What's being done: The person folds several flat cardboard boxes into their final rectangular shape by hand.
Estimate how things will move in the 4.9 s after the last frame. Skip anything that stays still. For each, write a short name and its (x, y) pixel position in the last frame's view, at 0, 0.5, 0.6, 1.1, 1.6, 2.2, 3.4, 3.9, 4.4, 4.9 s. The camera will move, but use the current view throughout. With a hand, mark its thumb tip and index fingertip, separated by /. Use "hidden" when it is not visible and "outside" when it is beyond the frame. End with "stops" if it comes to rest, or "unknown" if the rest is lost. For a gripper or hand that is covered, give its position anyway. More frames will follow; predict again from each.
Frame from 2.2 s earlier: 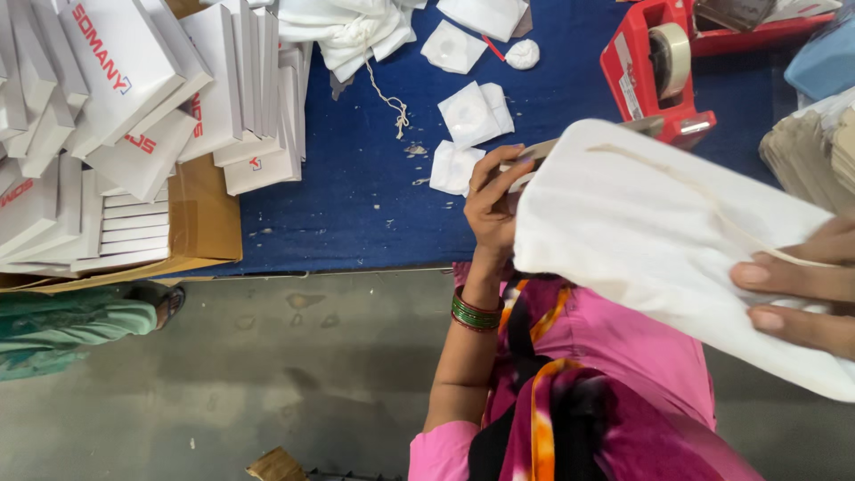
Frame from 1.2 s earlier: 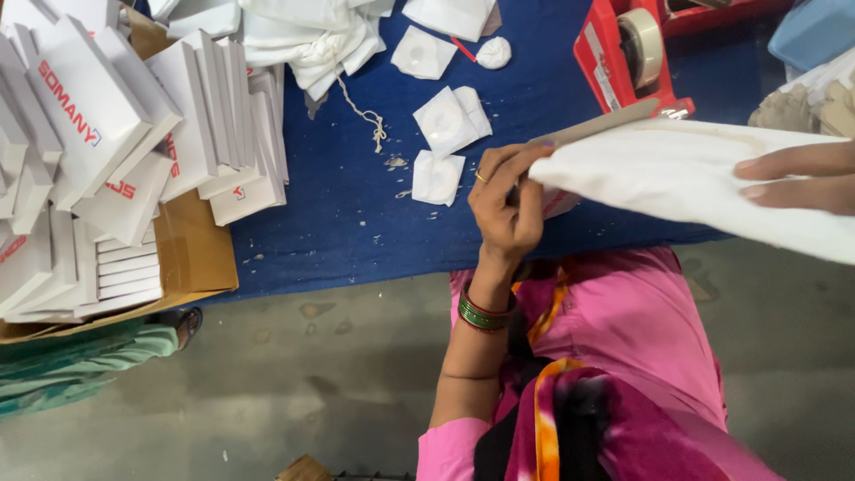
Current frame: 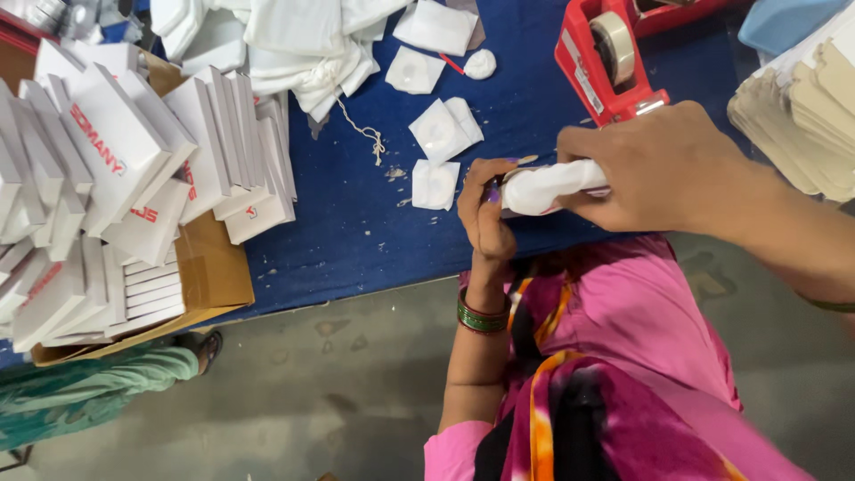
white cloth drawstring pouch: (554, 184) (482, 189) (483, 165) (473, 159) (479, 168) hidden (530, 147) (521, 154) (508, 149) (485, 138)
white SOMANY cardboard box: (528, 211) (501, 210) (519, 199) (498, 191) (500, 146) (509, 159) (507, 143) (511, 152) (509, 159) (491, 154)
left hand: (500, 197)/(511, 164) (432, 200)/(447, 165) (467, 222)/(449, 160) (528, 189)/(455, 147) (510, 180)/(470, 156) (518, 207)/(496, 176) (500, 173)/(500, 141) (483, 176)/(499, 146) (472, 178)/(434, 158) (457, 180)/(413, 175)
right hand: (560, 205)/(571, 167) (487, 199)/(505, 154) (489, 185)/(495, 134) (490, 175)/(497, 140) (525, 172)/(505, 154) (543, 193)/(510, 166) (559, 153)/(568, 125) (543, 154)/(547, 138) (563, 129)/(565, 86) (543, 109)/(535, 95)

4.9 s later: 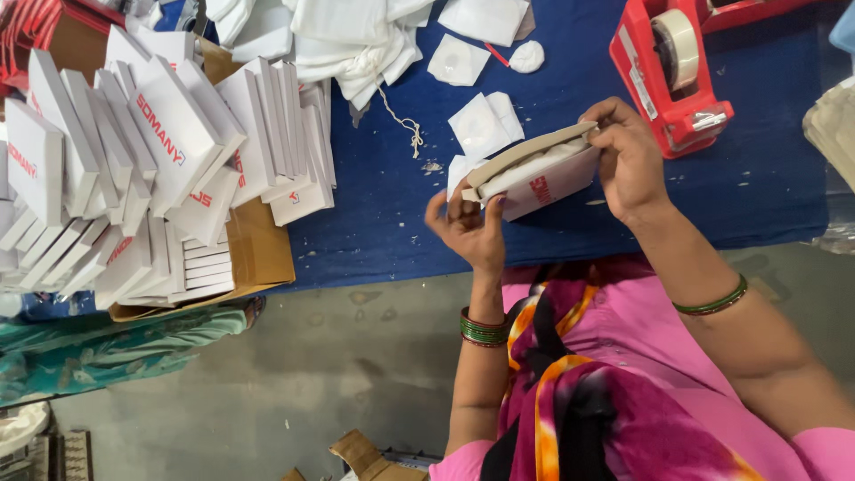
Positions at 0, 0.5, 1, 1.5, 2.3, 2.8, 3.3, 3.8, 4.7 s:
white SOMANY cardboard box: (537, 180) (539, 182) (539, 185) (542, 186) (543, 186) (554, 188) (565, 187) (570, 186) (556, 210)
crumpled scrap of clear tape: hidden hidden hidden hidden hidden (570, 175) (575, 180) (560, 183) (587, 200)
left hand: (499, 203)/(453, 195) (483, 188)/(468, 171) (506, 191)/(491, 185) (506, 190)/(500, 177) (514, 189)/(508, 183) (541, 205)/(535, 191) (535, 202)/(539, 199) (555, 206)/(553, 199) (561, 237)/(560, 241)
right hand: (599, 137)/(591, 122) (594, 131)/(590, 119) (566, 159)/(579, 135) (572, 159)/(569, 149) (568, 174)/(564, 165) (592, 193)/(574, 181) (614, 189)/(607, 186) (601, 206)/(588, 192) (573, 223)/(584, 209)

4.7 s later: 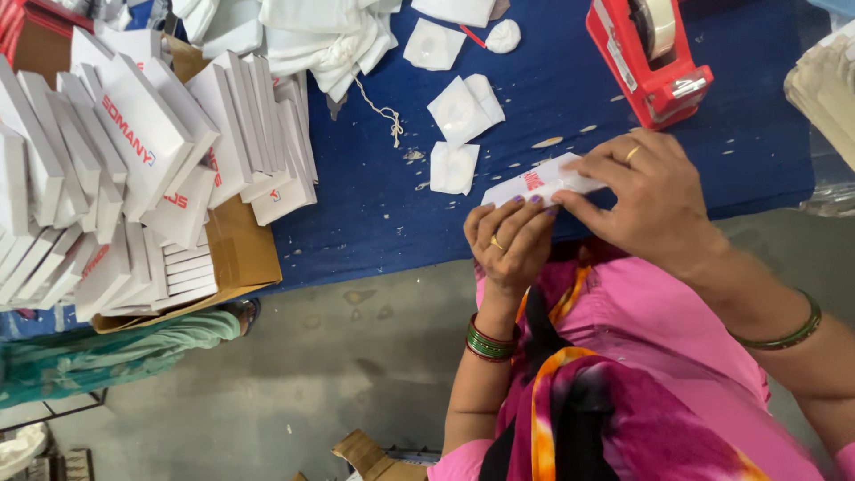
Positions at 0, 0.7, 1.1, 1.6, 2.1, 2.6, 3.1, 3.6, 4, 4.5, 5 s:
white SOMANY cardboard box: (541, 183) (541, 186) (563, 167) (552, 135) (548, 133) (554, 136) (551, 138) (555, 140) (566, 135) stops
crumpled scrap of clear tape: (572, 170) (605, 190) (623, 200) (738, 206) stops
strip of clear tape: hidden hidden hidden hidden hidden (683, 45) (711, 111) (627, 150) (546, 187) (556, 151) (561, 125)
left hand: (549, 211)/(548, 215) (563, 214)/(555, 217) (576, 197)/(569, 195) (537, 143)/(535, 137) (521, 141)/(524, 132) (529, 146)/(528, 144) (527, 145)/(525, 144) (531, 148)/(531, 144) (532, 169)/(546, 152) (538, 169)/(516, 152) (547, 171)/(523, 151)
right hand: (559, 195)/(569, 179) (593, 190)/(598, 189) (630, 204)/(639, 206) (779, 237)/(777, 233) (762, 79)/(763, 71) (689, 37)/(691, 52) (722, 110)/(723, 120) (673, 157)/(662, 163) (559, 190)/(558, 175) (558, 164)/(558, 148) (568, 145)/(611, 87)

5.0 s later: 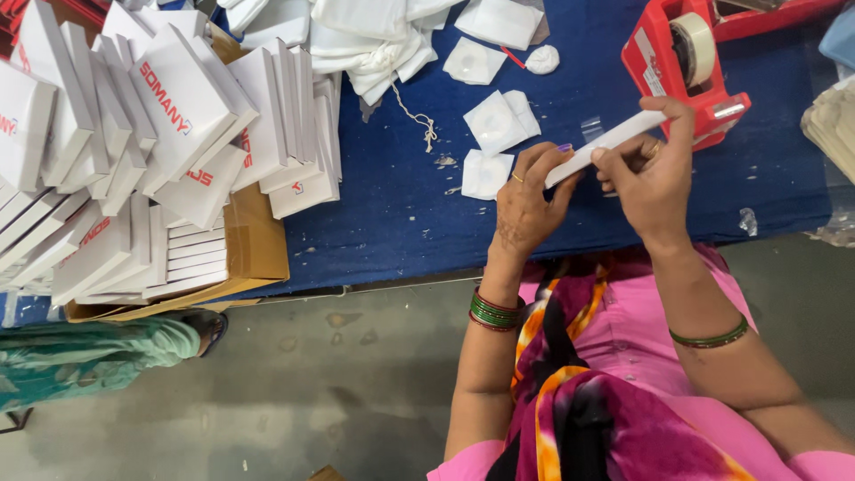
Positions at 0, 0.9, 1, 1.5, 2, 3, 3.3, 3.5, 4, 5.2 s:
white SOMANY cardboard box: (601, 147) (591, 136) (586, 138) (381, 84) hidden hidden hidden hidden hidden hidden
stack of flat SOMANY cartons: (831, 127) (831, 127) (831, 127) (831, 127) (831, 127) (831, 127) (831, 127) (831, 127) outside outside
left hand: (578, 172)/(564, 148) (559, 175)/(557, 159) (557, 178)/(555, 164) (371, 150)/(358, 137) outside (581, 419)/(631, 399) outside/(716, 463) outside (613, 318)/(614, 314) outside
right hand: (598, 152)/(642, 105) (579, 166)/(626, 123) (578, 169)/(624, 128) (577, 169)/(586, 153) (578, 183)/(581, 182) (576, 173)/(578, 170) (561, 178)/(563, 175) (579, 195)/(579, 194) outside outside

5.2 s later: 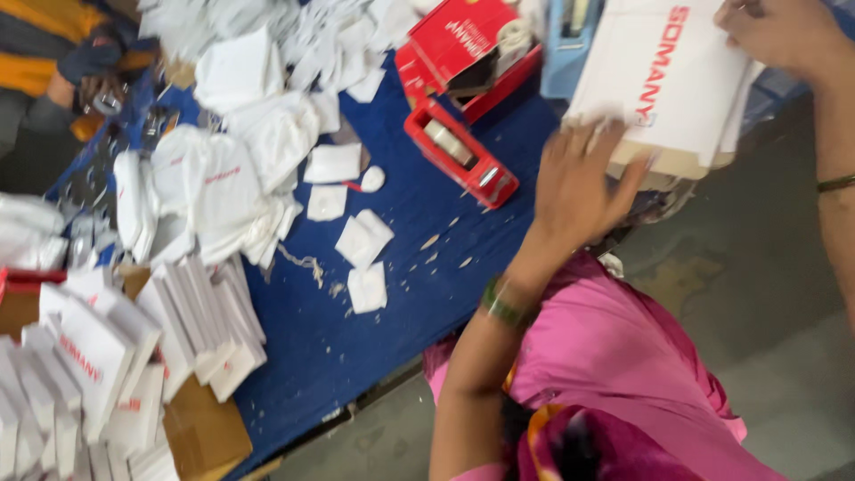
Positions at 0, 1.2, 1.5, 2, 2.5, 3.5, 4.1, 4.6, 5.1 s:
stack of flat SOMANY cartons: (675, 73) (690, 58) (701, 56) (693, 77) (707, 62) (680, 191) (533, 253) (430, 232) (377, 225)
left hand: (641, 165)/(624, 131) (686, 116)/(668, 44) (660, 93)/(660, 37) (660, 84)/(610, 18) (649, 91)/(596, 71) (616, 219)/(581, 178) (433, 396)/(380, 313) (408, 340)/(380, 295) (346, 266)/(332, 260)
right hand: (720, 19)/(726, 26) outside outside outside (741, 110)/(765, 79) (738, 242)/(755, 214) (577, 298)/(566, 255) (486, 287)/(471, 258) (403, 231)/(405, 208)

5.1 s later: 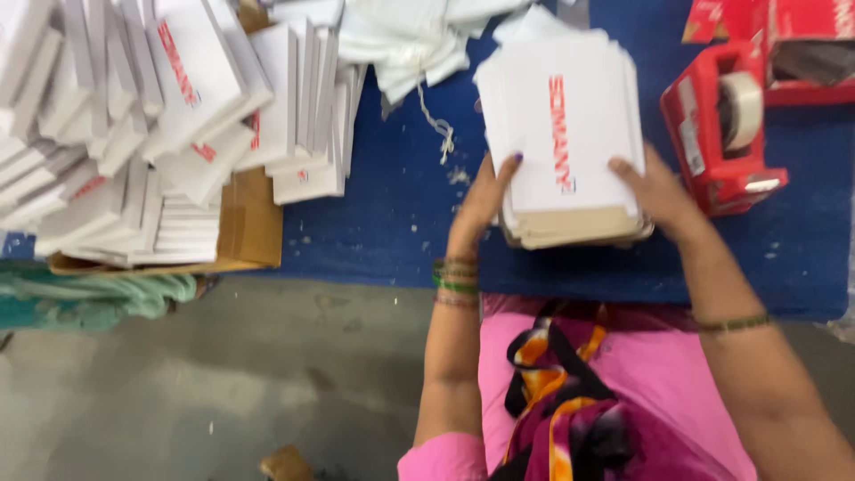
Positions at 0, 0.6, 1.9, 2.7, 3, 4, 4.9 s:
stack of flat SOMANY cartons: (564, 136) (565, 142) (651, 108) (649, 100) (643, 91) (641, 89) (629, 87)
single flat SOMANY carton: hidden hidden hidden (573, 127) (574, 112) (567, 121) (534, 117)
left hand: (516, 160)/(490, 141) (498, 177)/(488, 150) (619, 156)/(610, 106) (615, 18)/outside (641, 10)/outside outside/(592, 3) outside
right hand: (611, 164)/(614, 139) (624, 169)/(626, 139) (643, 159)/(698, 88) (609, 171)/(639, 100) (611, 168)/(643, 96) (606, 166)/(635, 93) (614, 168)/(639, 94)

